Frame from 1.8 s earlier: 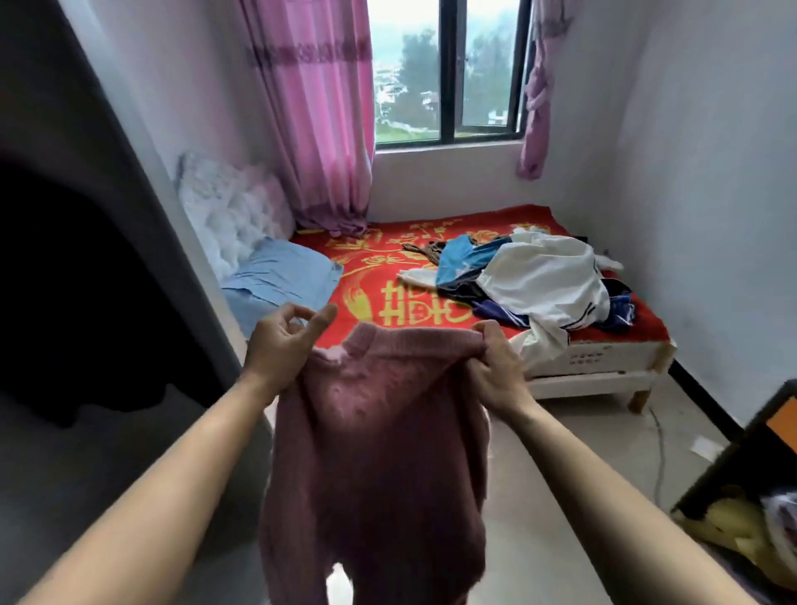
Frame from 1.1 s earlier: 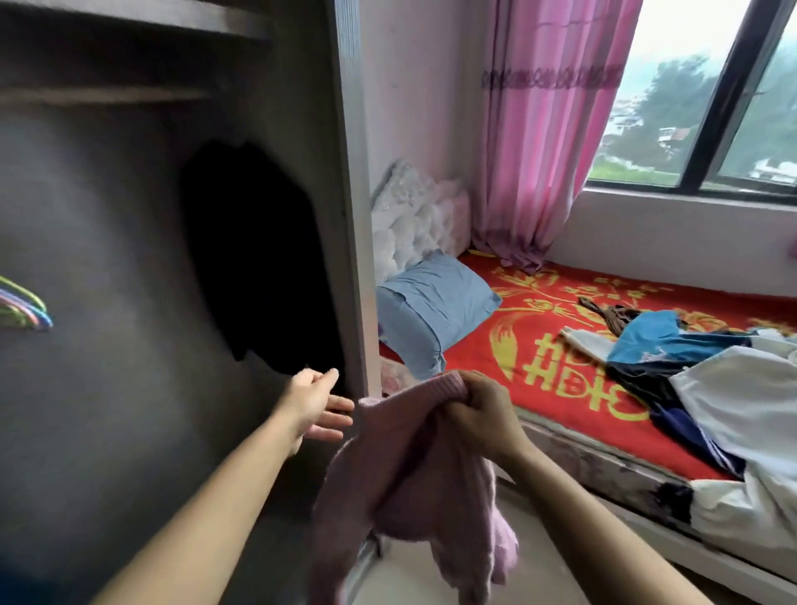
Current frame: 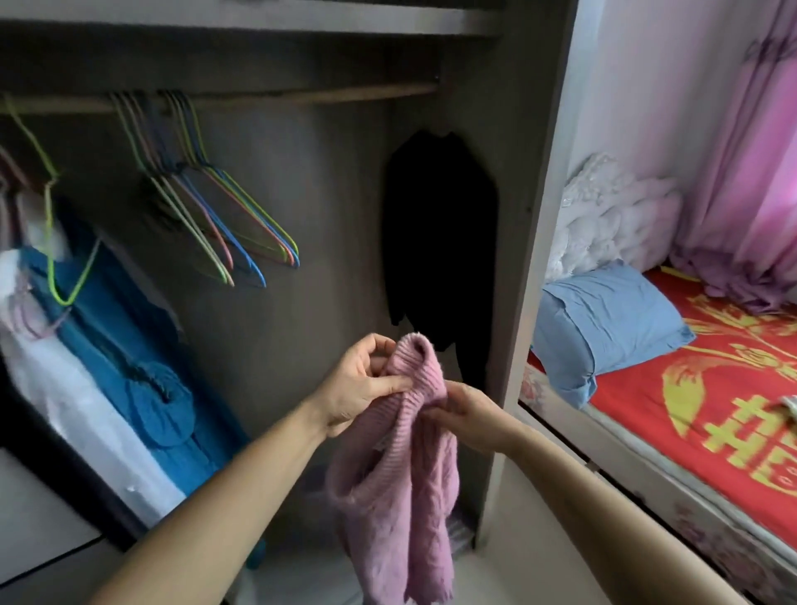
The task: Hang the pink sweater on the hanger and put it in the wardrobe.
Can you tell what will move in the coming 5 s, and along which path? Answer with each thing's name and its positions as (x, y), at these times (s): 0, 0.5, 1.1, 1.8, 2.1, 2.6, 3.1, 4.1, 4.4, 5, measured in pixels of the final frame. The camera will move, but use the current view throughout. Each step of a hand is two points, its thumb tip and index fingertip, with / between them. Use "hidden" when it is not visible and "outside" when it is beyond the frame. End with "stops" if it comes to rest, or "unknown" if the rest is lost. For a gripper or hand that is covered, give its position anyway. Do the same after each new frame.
pink knit sweater: (398, 474) (331, 408) (260, 413) (179, 438) (189, 438) (182, 444) (196, 449) (336, 508) (398, 506) (445, 445)
lime green wire hanger: (54, 225) (54, 225) (54, 225) (70, 222) (85, 212) (130, 204) (174, 244) (450, 406) (505, 406) (524, 408)
left hand: (411, 386)/(401, 356) (260, 366)/(277, 375) (199, 319)/(211, 321) (79, 368)/(78, 382) (110, 358)/(110, 375) (90, 360)/(93, 376) (115, 351)/(114, 352) (351, 360)/(339, 381) (387, 396)/(385, 375) (430, 345)/(442, 337)
right hand: (423, 413)/(419, 398) (326, 313)/(340, 315) (292, 224)/(292, 223) (89, 271)/(80, 257) (102, 233)/(113, 243) (139, 213)/(137, 225) (235, 277)/(255, 306) (438, 365)/(443, 405) (511, 365)/(488, 375) (515, 374)/(502, 392)

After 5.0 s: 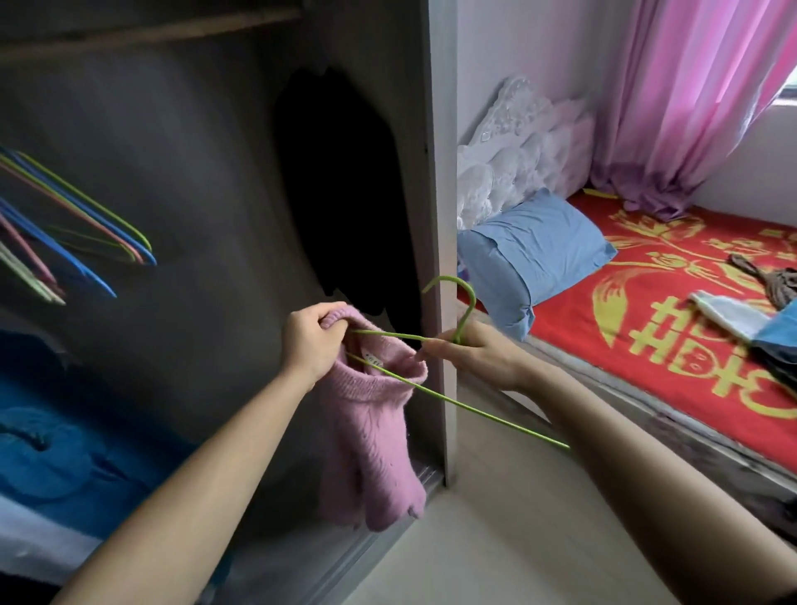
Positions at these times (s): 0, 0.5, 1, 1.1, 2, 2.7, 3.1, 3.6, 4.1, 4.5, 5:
pink knit sweater: (371, 424) (365, 418) (361, 401) (347, 397) (355, 408) (301, 384) (318, 392) (343, 397) (378, 389) (403, 395) (403, 380)
lime green wire hanger: (442, 372) (410, 360) (403, 342) (407, 339) (385, 327) (320, 283) (284, 291) (330, 310) (369, 297) (406, 283) (425, 284)
left hand: (339, 322)/(351, 311) (349, 326)/(337, 289) (330, 284)/(312, 298) (340, 280)/(317, 298) (335, 257)/(311, 298) (228, 225)/(217, 265) (194, 245)/(184, 286) (248, 253)/(234, 294) (285, 251)/(271, 297) (330, 289)/(309, 281) (282, 325)/(273, 314)
right hand: (427, 339)/(418, 360) (393, 307)/(409, 339) (393, 295)/(386, 321) (404, 282)/(391, 313) (404, 254)/(417, 287) (413, 360)/(425, 348) (436, 326)/(457, 330) (444, 318)/(476, 335) (384, 278)/(412, 249) (384, 235)/(407, 268) (411, 236)/(451, 261)

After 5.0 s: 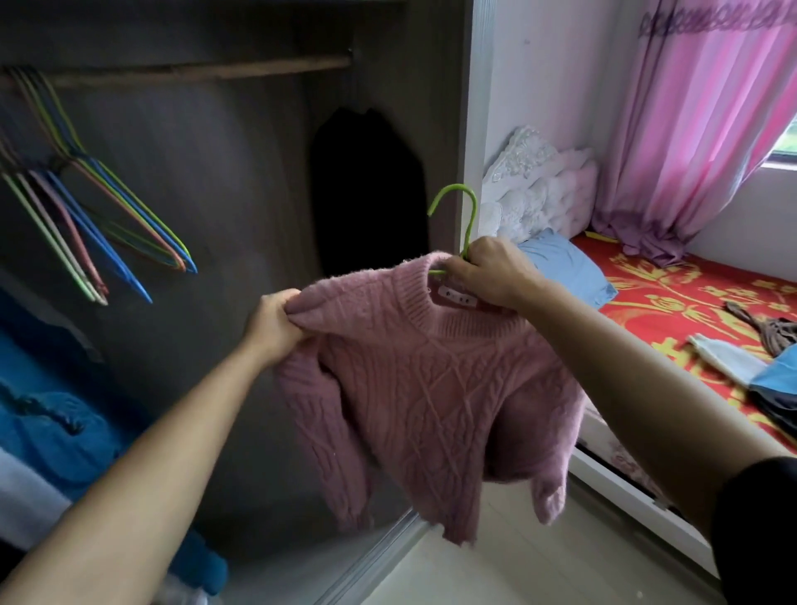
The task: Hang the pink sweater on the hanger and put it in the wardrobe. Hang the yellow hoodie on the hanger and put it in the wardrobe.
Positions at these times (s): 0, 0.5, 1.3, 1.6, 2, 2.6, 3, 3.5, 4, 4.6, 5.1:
pink knit sweater: (430, 387) (407, 383) (402, 381) (386, 388) (369, 363) (351, 328) (365, 260) (370, 212) (374, 228) (357, 219) (357, 219)
lime green wire hanger: (455, 299) (448, 276) (423, 302) (389, 291) (337, 260) (313, 222) (327, 153) (342, 94) (351, 119) (340, 122) (340, 122)
left hand: (318, 330)/(313, 318) (309, 345)/(318, 303) (336, 267)/(339, 272) (368, 292)/(351, 292) (317, 252)/(298, 271) (286, 200)/(290, 235) (290, 146)/(296, 162) (312, 82)/(315, 92) (326, 120)/(328, 123) (336, 252)/(332, 239) (401, 337)/(398, 307)
right hand: (445, 256)/(480, 280) (446, 228)/(477, 257) (420, 271)/(453, 292) (376, 250)/(408, 285) (455, 264)/(479, 282) (384, 209)/(409, 221) (363, 139)/(389, 151) (376, 77)/(392, 86) (378, 130)/(390, 120) (401, 288)/(410, 262) (471, 408)/(504, 378)

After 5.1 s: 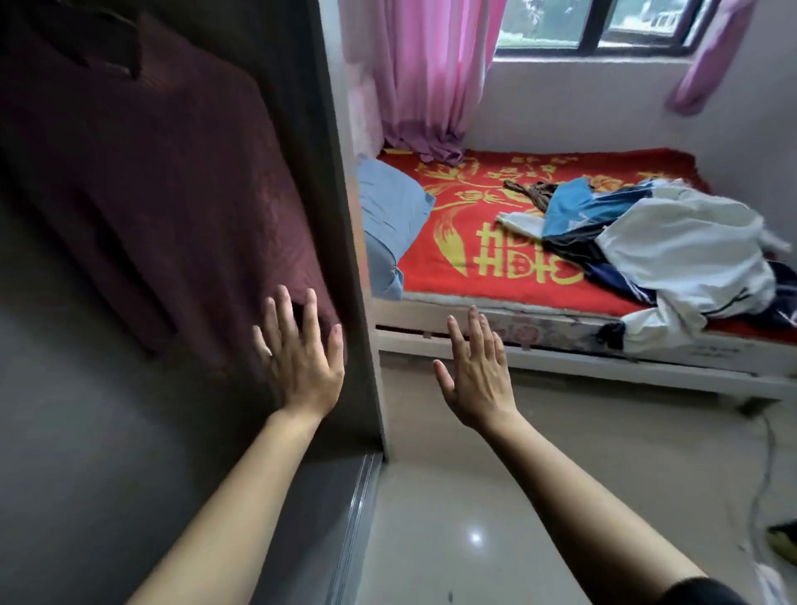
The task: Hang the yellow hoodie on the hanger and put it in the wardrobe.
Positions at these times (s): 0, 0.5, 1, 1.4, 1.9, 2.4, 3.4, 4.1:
yellow hoodie: hidden outside outside outside outside outside outside (641, 498)
left hand: (336, 330)/(310, 296) outside outside outside outside outside outside (461, 394)/(491, 396)
right hand: (438, 363)/(455, 319) outside unknown

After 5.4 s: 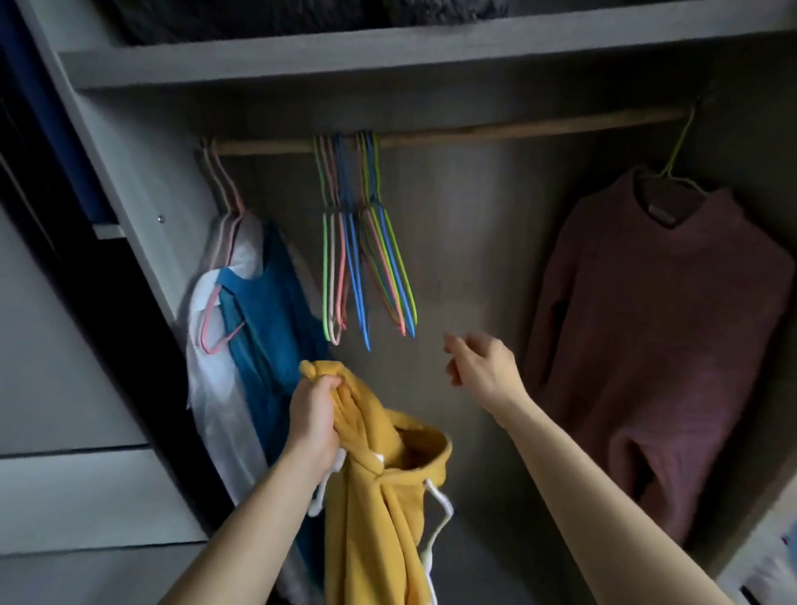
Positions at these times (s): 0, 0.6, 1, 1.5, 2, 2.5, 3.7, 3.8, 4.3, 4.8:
yellow hoodie: (374, 486) (338, 447) (340, 446) (345, 472) (357, 549) (426, 586) (460, 561) (461, 555) (443, 551) (447, 564)
blue wire hanger: (352, 262) (353, 257) (354, 243) (366, 249) (387, 382) (471, 465) (557, 592) (550, 585) (582, 568) (528, 576)
left hand: (334, 381)/(340, 380) (305, 358)/(311, 356) (304, 356)/(310, 354) (312, 377)/(312, 373) (345, 402)/(355, 421) (414, 410)/(431, 448) (505, 447)/(500, 453) (497, 435)/(485, 449) (443, 397)/(432, 409) (479, 408)/(480, 394)
right hand: (448, 332)/(448, 361) (355, 288)/(366, 285) (366, 264)/(374, 266) (374, 289)/(379, 293) (439, 471)/(444, 474) (568, 590)/(570, 595) (561, 555)/(554, 571) (554, 543)/(558, 567) (593, 537)/(575, 549) (528, 533)/(540, 569)

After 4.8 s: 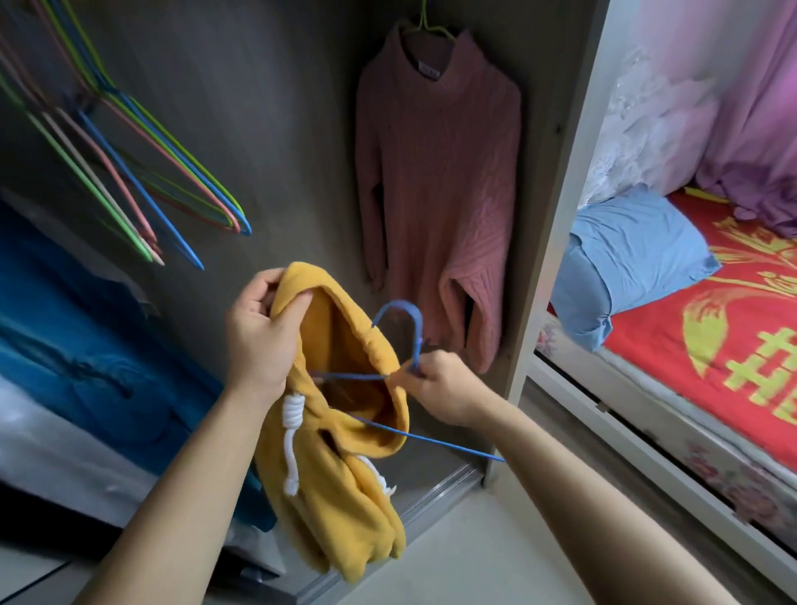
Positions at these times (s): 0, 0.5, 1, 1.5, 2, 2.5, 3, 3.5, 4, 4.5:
yellow hoodie: (330, 430) (351, 412) (392, 319) (412, 393) (388, 388) (366, 360) (367, 377) (385, 387) (389, 365) (394, 384)
blue wire hanger: (398, 405) (396, 385) (444, 313) (481, 331) (447, 341) (408, 300) (428, 273) (371, 291) (368, 278) (366, 307)
left hand: (312, 287)/(307, 272) (341, 310)/(328, 282) (316, 258)/(295, 214) (399, 287)/(380, 305) (401, 266)/(398, 282) (378, 269)/(340, 281) (387, 230)/(366, 231) (333, 254)/(318, 269) (331, 254)/(323, 261) (382, 256)/(363, 284)
right hand: (391, 376)/(407, 396) (399, 329)/(400, 358) (455, 268)/(460, 300) (482, 274)/(501, 307) (449, 297)/(448, 317) (434, 284)/(445, 270) (412, 397)/(410, 369) (487, 372)/(494, 349) (512, 337)/(516, 287) (497, 339)/(494, 316)

